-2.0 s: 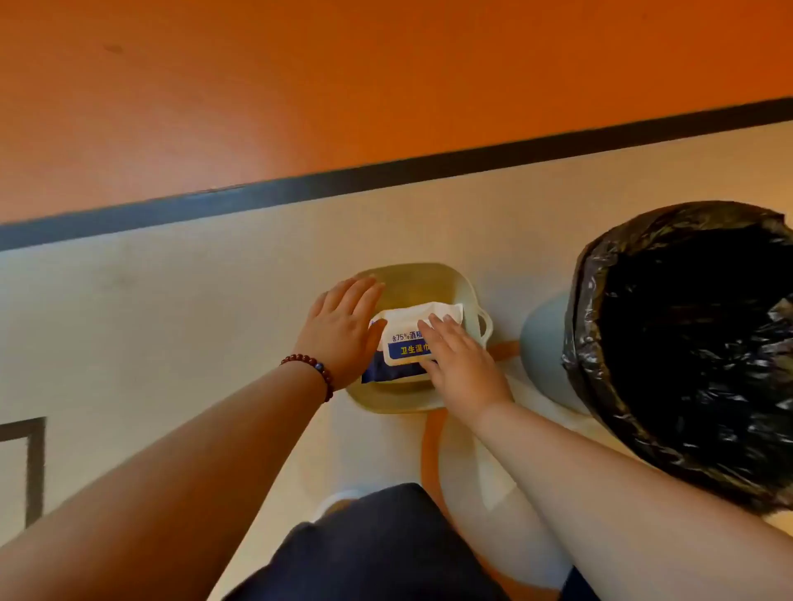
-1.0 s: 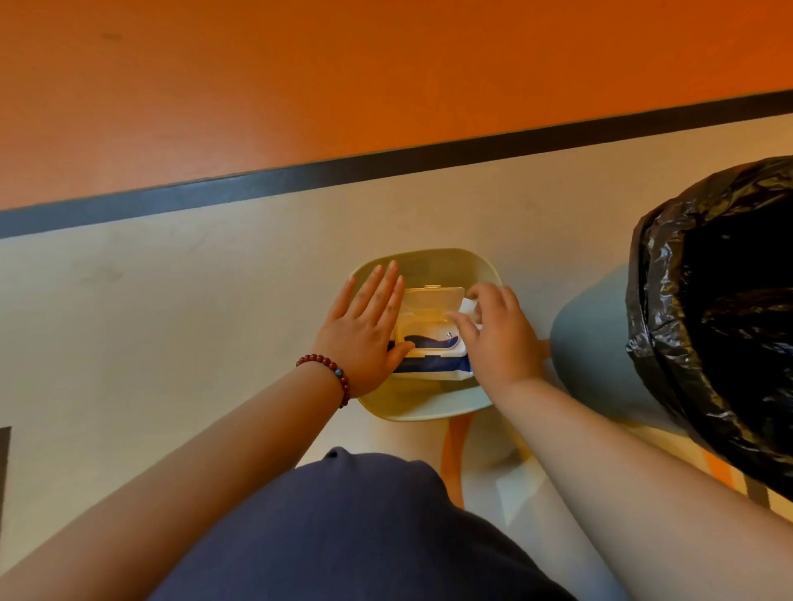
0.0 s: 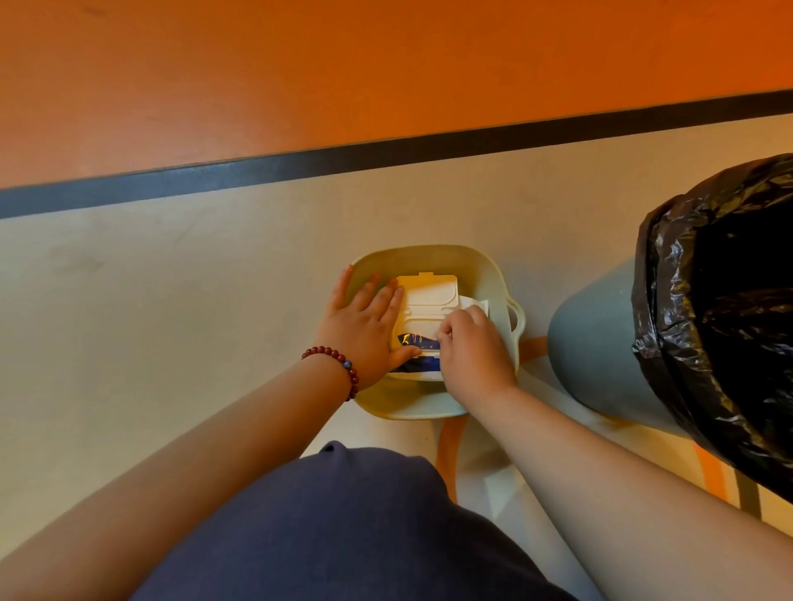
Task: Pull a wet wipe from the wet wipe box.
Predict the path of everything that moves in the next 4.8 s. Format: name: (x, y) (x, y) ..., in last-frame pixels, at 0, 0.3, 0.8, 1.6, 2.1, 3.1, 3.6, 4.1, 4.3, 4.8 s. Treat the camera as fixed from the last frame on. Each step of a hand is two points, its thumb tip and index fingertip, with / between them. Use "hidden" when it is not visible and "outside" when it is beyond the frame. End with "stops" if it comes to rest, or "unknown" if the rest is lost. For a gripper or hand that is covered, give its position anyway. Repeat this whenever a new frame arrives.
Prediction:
white wet wipe: hidden hidden hidden hidden hidden (429, 336) (425, 340) (440, 324) (430, 321) (455, 310)
right hand: (443, 325)/(440, 332) (439, 328)/(444, 330) (424, 345)/(429, 350) (427, 335)/(423, 331) (423, 333)/(416, 331) (445, 328)/(444, 338) (433, 334)/(431, 340) (460, 316)/(458, 308) (428, 319)/(428, 298) (468, 291)/(462, 278)

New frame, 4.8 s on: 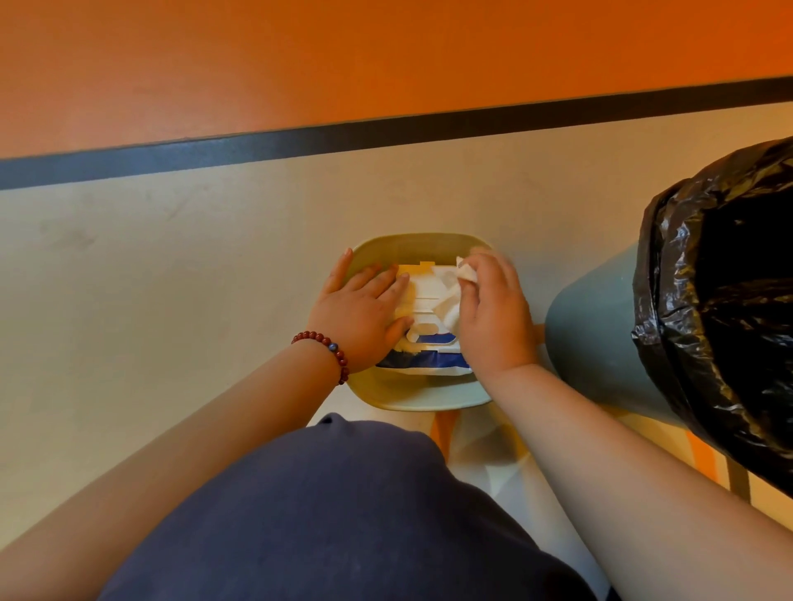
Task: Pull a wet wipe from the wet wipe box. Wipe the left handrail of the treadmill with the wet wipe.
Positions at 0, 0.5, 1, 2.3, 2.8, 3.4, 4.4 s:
white and blue wet wipe pack with flip lid: (425, 333) (420, 311) (420, 311) (420, 311) hidden hidden hidden
white wet wipe: (451, 295) (416, 311) (491, 268) hidden hidden hidden hidden
left hand: (414, 308)/(410, 263) (397, 302)/(386, 278) (401, 149)/(371, 59) unknown
right hand: (464, 275)/(459, 262) (452, 325)/(426, 275) (554, 310)/(499, 203) unknown

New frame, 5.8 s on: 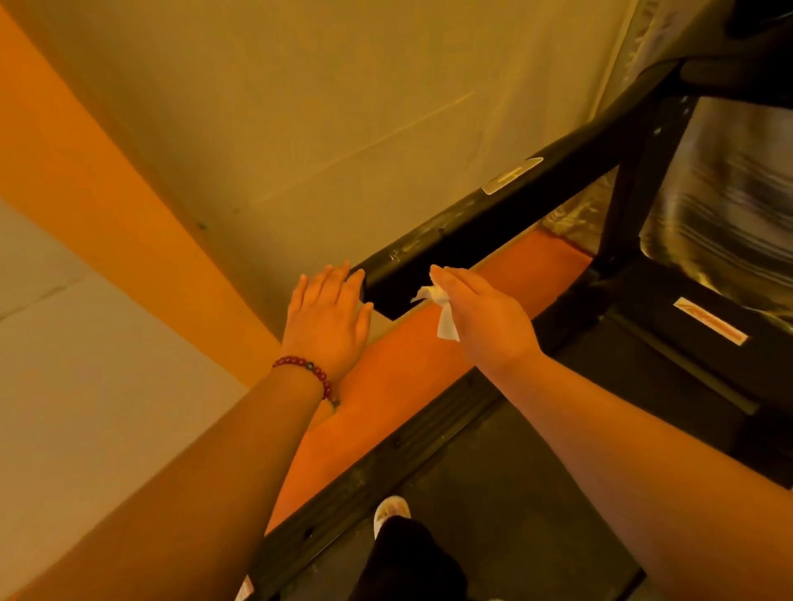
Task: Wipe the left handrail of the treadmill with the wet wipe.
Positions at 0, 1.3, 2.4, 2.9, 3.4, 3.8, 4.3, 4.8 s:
white wet wipe: (440, 310) (373, 251) (378, 250) (410, 227) (376, 244) (376, 245) (403, 223) (382, 240)
left hand: (367, 302)/(356, 270) (365, 272)/(374, 253) (376, 269)/(379, 244) (376, 272)/(377, 248) (374, 273)/(374, 252) stops
right hand: (449, 320)/(434, 258) (366, 282)/(375, 250) (371, 280)/(374, 252) (402, 250)/(407, 227) (371, 270)/(371, 254) (377, 259)/(377, 249) (399, 236)/(406, 226) (378, 266)/(378, 247)

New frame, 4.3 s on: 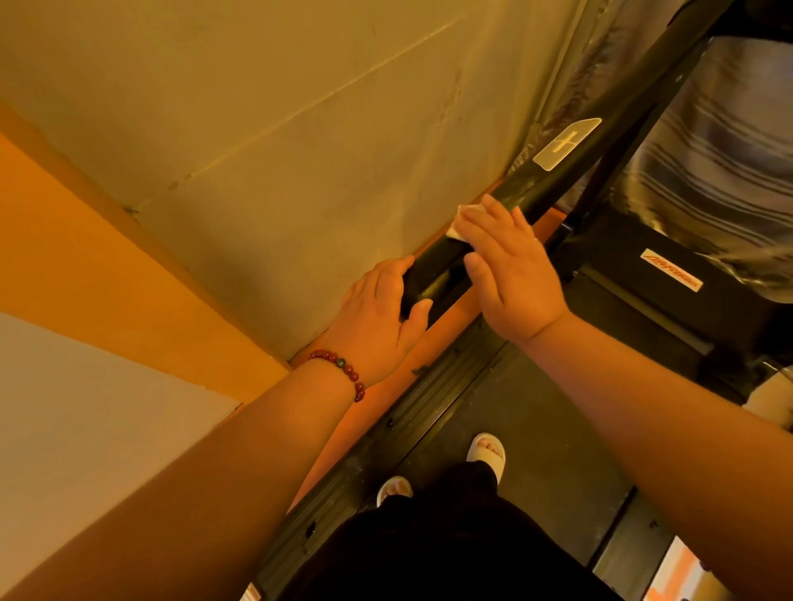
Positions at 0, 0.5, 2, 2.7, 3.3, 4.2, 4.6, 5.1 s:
white wet wipe: (462, 221) (439, 248) (482, 200) (491, 195) (510, 194) (536, 167) hidden hidden
left hand: (426, 296)/(411, 259) (428, 293)/(418, 263) (445, 283)/(430, 246) (457, 264)/(445, 224) (479, 234)/(460, 228) (487, 242)/(466, 222) (496, 217)/(470, 216) (499, 216)/(470, 210)
right hand: (467, 243)/(457, 220) (442, 287)/(427, 253) (478, 237)/(468, 208) (484, 237)/(472, 207) (495, 242)/(479, 208) (516, 201)/(504, 177) (519, 182)/(501, 174) (520, 200)/(499, 180)

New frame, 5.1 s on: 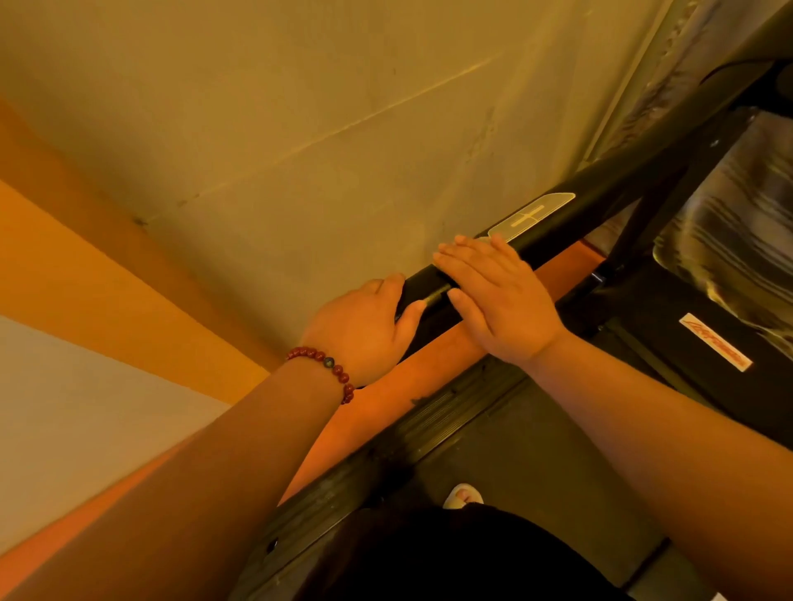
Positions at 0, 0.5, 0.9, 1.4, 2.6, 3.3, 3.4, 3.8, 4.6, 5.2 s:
left hand: (423, 294)/(408, 279) (421, 294)/(404, 277) (421, 292)/(404, 283) (431, 288)/(419, 265) (456, 266)/(431, 266) (463, 266)/(446, 241) (465, 262)/(448, 241) (492, 241)/(467, 236) (511, 223)/(480, 230) (525, 222)/(493, 218)
right hand: (450, 280)/(442, 252) (474, 245)/(465, 232) (468, 249)/(461, 235) (456, 260)/(453, 243) (491, 251)/(479, 230) (492, 248)/(481, 229) (521, 224)/(510, 207) (547, 208)/(537, 191) (552, 205)/(536, 190) (551, 208)/(532, 197)

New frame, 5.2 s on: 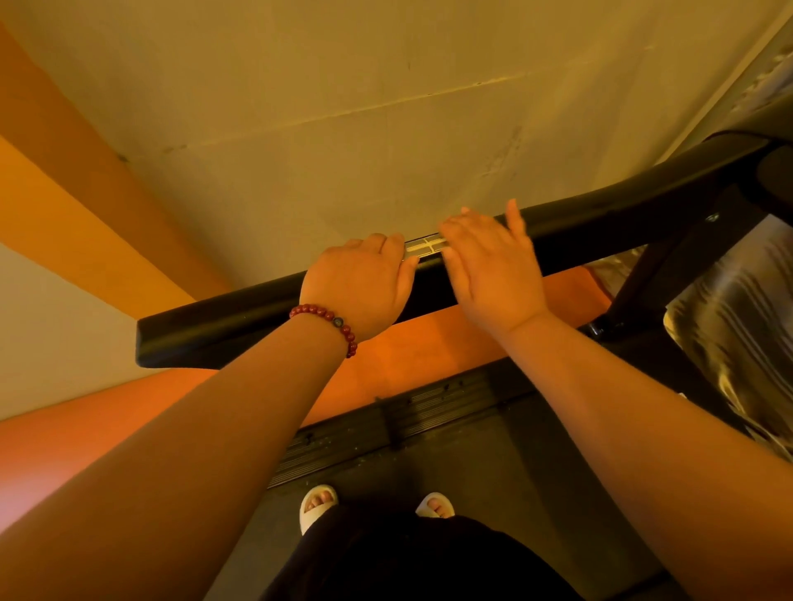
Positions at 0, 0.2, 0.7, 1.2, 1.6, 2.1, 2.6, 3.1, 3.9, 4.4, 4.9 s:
left hand: (413, 251)/(397, 239) (413, 250)/(398, 236) (414, 256)/(403, 232) (422, 266)/(406, 237) (458, 237)/(436, 233) (477, 230)/(452, 225) (477, 230)/(451, 231) (479, 226)/(458, 220) (518, 219)/(487, 220) (515, 215)/(486, 220) (569, 203)/(535, 208)
right hand: (448, 243)/(446, 227) (478, 225)/(478, 212) (444, 249)/(445, 228) (477, 226)/(484, 213) (514, 214)/(513, 202) (519, 218)/(521, 201) (506, 229)/(502, 209) (534, 221)/(528, 203) (575, 206)/(566, 193) (603, 196)/(602, 185) (605, 203)/(612, 181)

